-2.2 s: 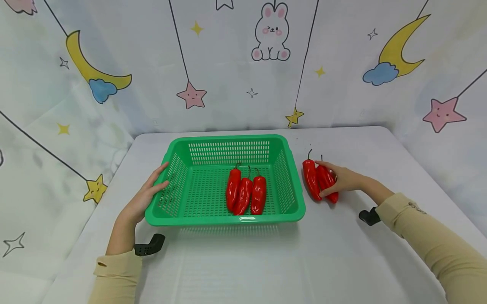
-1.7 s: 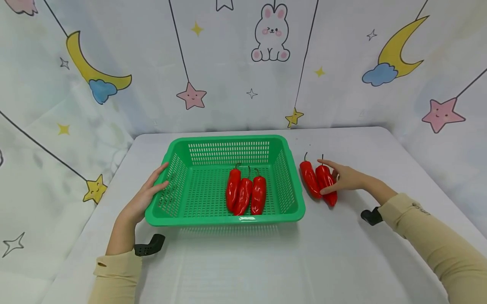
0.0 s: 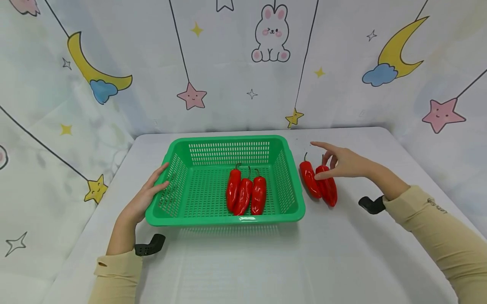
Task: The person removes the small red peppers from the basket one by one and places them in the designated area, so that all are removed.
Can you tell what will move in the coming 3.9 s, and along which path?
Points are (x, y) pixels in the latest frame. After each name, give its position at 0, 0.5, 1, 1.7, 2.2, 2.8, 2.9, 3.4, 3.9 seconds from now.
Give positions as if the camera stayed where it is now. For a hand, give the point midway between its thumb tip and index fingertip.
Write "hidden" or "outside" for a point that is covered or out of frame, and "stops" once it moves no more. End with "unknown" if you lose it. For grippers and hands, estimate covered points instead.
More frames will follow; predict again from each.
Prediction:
right hand: (315, 160) (302, 156) (287, 152) (264, 150) (245, 152) (231, 159) (230, 159) (225, 171) (224, 181)

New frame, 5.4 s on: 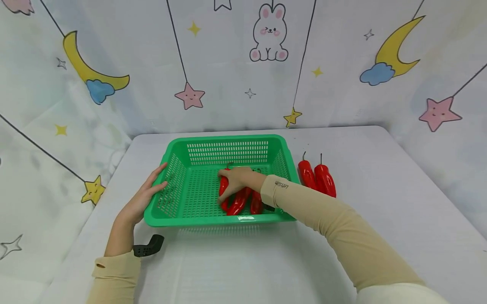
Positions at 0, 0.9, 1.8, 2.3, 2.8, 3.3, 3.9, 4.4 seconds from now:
red chili pepper: (224, 190) (225, 188) (239, 170) (255, 161) (271, 159) (294, 158) (323, 154) (340, 161)
right hand: (218, 189) (220, 186) (231, 173) (248, 163) (266, 159) (288, 157) (318, 155) (335, 160)

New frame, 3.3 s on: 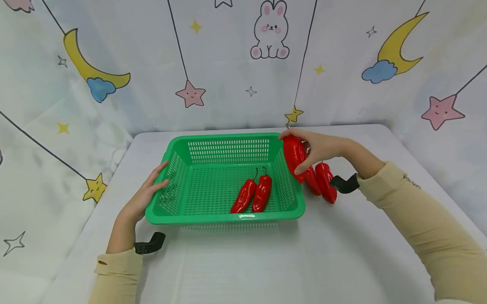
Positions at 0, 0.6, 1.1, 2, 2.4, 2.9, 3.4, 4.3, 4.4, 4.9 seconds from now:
red chili pepper: (294, 157) (326, 153) (344, 161) (349, 167) (347, 175) (346, 181) (342, 184) stops
right hand: (289, 156) (319, 153) (336, 159) (342, 165) (342, 171) (340, 178) (337, 182) (337, 178) (339, 178) (348, 163)

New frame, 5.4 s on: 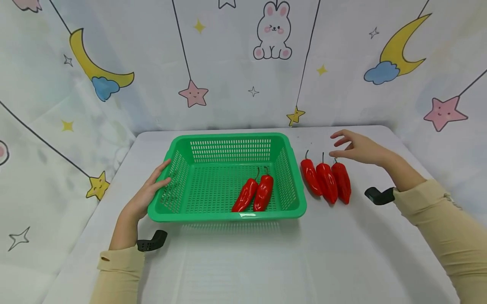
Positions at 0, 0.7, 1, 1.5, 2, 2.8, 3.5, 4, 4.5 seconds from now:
right hand: (334, 147) (303, 135) (292, 133) (276, 137) (254, 147) (237, 163) (236, 178) (236, 185) (234, 189)

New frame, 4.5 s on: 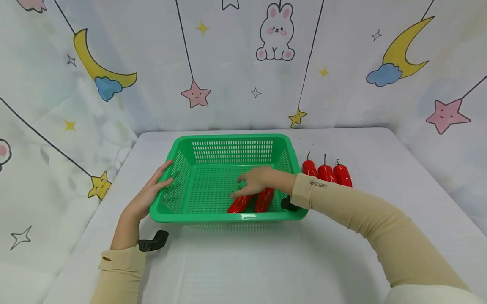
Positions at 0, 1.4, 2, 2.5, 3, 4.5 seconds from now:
red chili pepper: (240, 203) (236, 195) (240, 193) (239, 182) (246, 170) (287, 155)
right hand: (235, 190) (231, 195) (233, 194) (231, 181) (236, 171) (278, 153)

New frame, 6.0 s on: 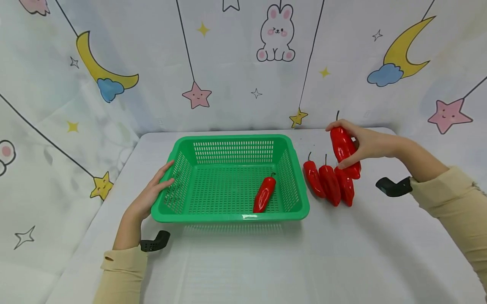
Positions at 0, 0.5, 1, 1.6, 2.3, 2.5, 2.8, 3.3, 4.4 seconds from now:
red chili pepper: (345, 152) (358, 151) (365, 156) (367, 164) (363, 178) (360, 181) (358, 181) stops
right hand: (336, 149) (350, 148) (358, 152) (359, 162) (355, 175) (353, 178) stops

